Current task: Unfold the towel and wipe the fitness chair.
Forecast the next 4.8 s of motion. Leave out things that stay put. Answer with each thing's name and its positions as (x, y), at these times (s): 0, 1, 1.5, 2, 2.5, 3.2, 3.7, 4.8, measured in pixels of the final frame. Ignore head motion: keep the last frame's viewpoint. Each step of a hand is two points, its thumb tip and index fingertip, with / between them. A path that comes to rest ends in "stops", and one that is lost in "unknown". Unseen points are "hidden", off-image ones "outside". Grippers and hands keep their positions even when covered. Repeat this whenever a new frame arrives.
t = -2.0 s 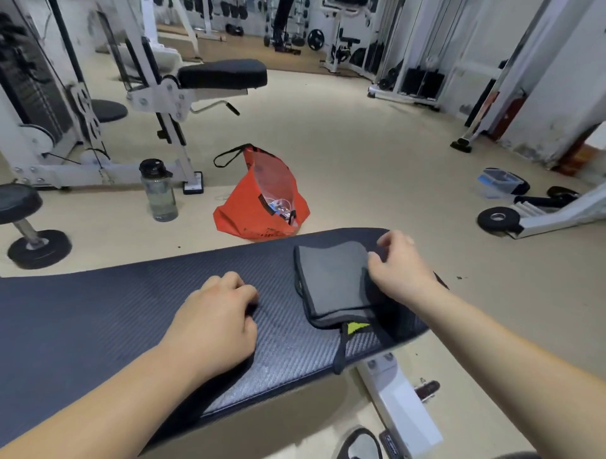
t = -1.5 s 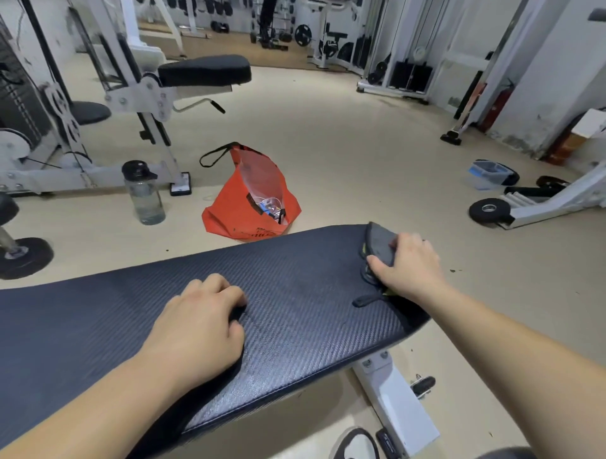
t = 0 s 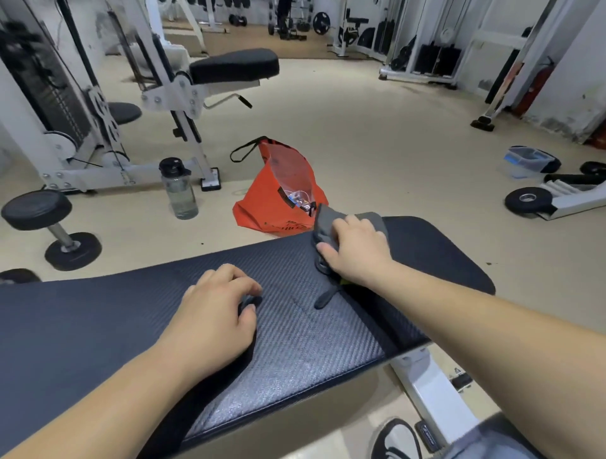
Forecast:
gray towel with green lining: (346, 241) (277, 264) (226, 259) (131, 307) (88, 408) (73, 298) outside outside
left hand: (251, 304)/(265, 292) (145, 331)/(168, 309) (92, 341)/(113, 328) (42, 385)/(36, 378) (1, 403)/(14, 394) outside outside outside
right hand: (320, 243)/(335, 237) (247, 268)/(270, 259) (197, 264)/(224, 254) (99, 327)/(133, 306) outside/(84, 434) (38, 316)/(80, 292) outside outside

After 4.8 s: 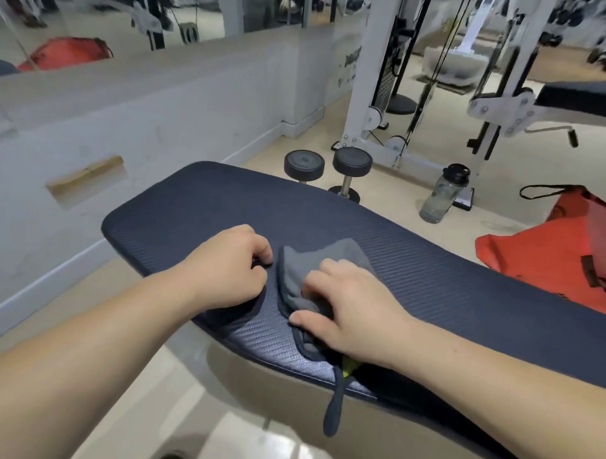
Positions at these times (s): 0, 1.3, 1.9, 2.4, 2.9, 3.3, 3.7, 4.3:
gray towel with green lining: (320, 289) (253, 273) (233, 251) (231, 194) (218, 177) (121, 204) (156, 182) (275, 180)
left hand: (256, 266)/(272, 266) (204, 243)/(210, 245) (176, 242)/(185, 236) (144, 229)/(156, 223) (114, 230)/(120, 216) (72, 217)/(78, 186) (113, 217)/(120, 190) (217, 201)/(231, 190)
right hand: (291, 318)/(313, 302) (223, 306)/(250, 299) (211, 273)/(235, 266) (194, 194)/(211, 192) (196, 173)/(220, 172) (91, 236)/(90, 218) (138, 191)/(152, 177) (264, 171)/(276, 175)

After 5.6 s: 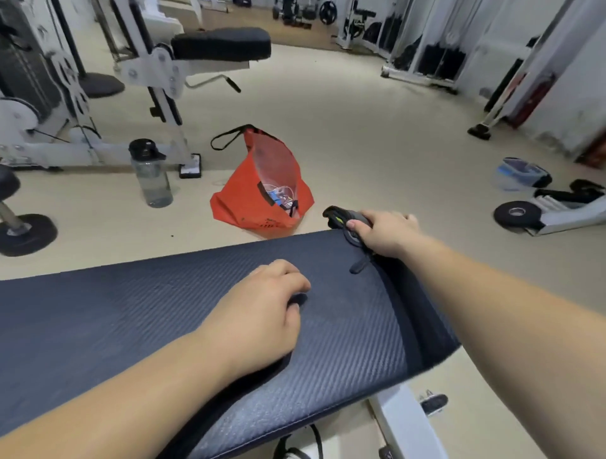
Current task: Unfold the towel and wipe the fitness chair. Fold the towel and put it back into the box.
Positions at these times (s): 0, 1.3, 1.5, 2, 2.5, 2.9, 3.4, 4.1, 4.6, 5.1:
gray towel with green lining: (352, 225) (320, 432) (319, 442) outside outside hidden hidden outside hidden hidden
left hand: (295, 299)/(312, 286) (324, 419)/(337, 429) (317, 431)/(328, 424) outside outside unknown
right hand: (350, 219)/(352, 223) (338, 416)/(348, 452) (352, 396)/outside outside outside unknown

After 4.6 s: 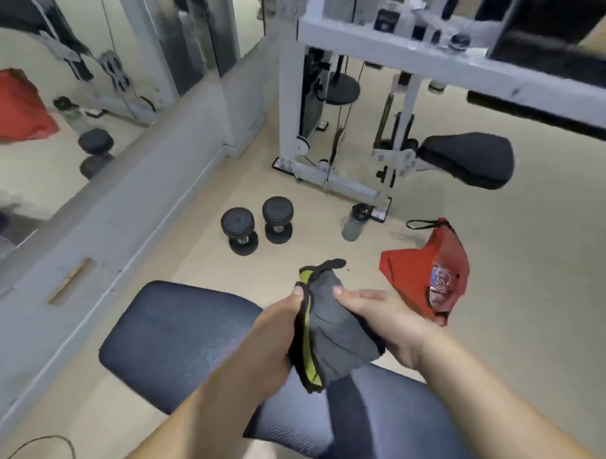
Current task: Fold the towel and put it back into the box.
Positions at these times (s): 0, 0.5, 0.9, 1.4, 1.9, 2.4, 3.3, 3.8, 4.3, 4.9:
gray towel with green lining: (333, 329) outside outside hidden hidden outside outside outside outside outside
left hand: (304, 288)/(332, 297) outside outside unknown
right hand: (332, 289)/(334, 309) outside outside unknown

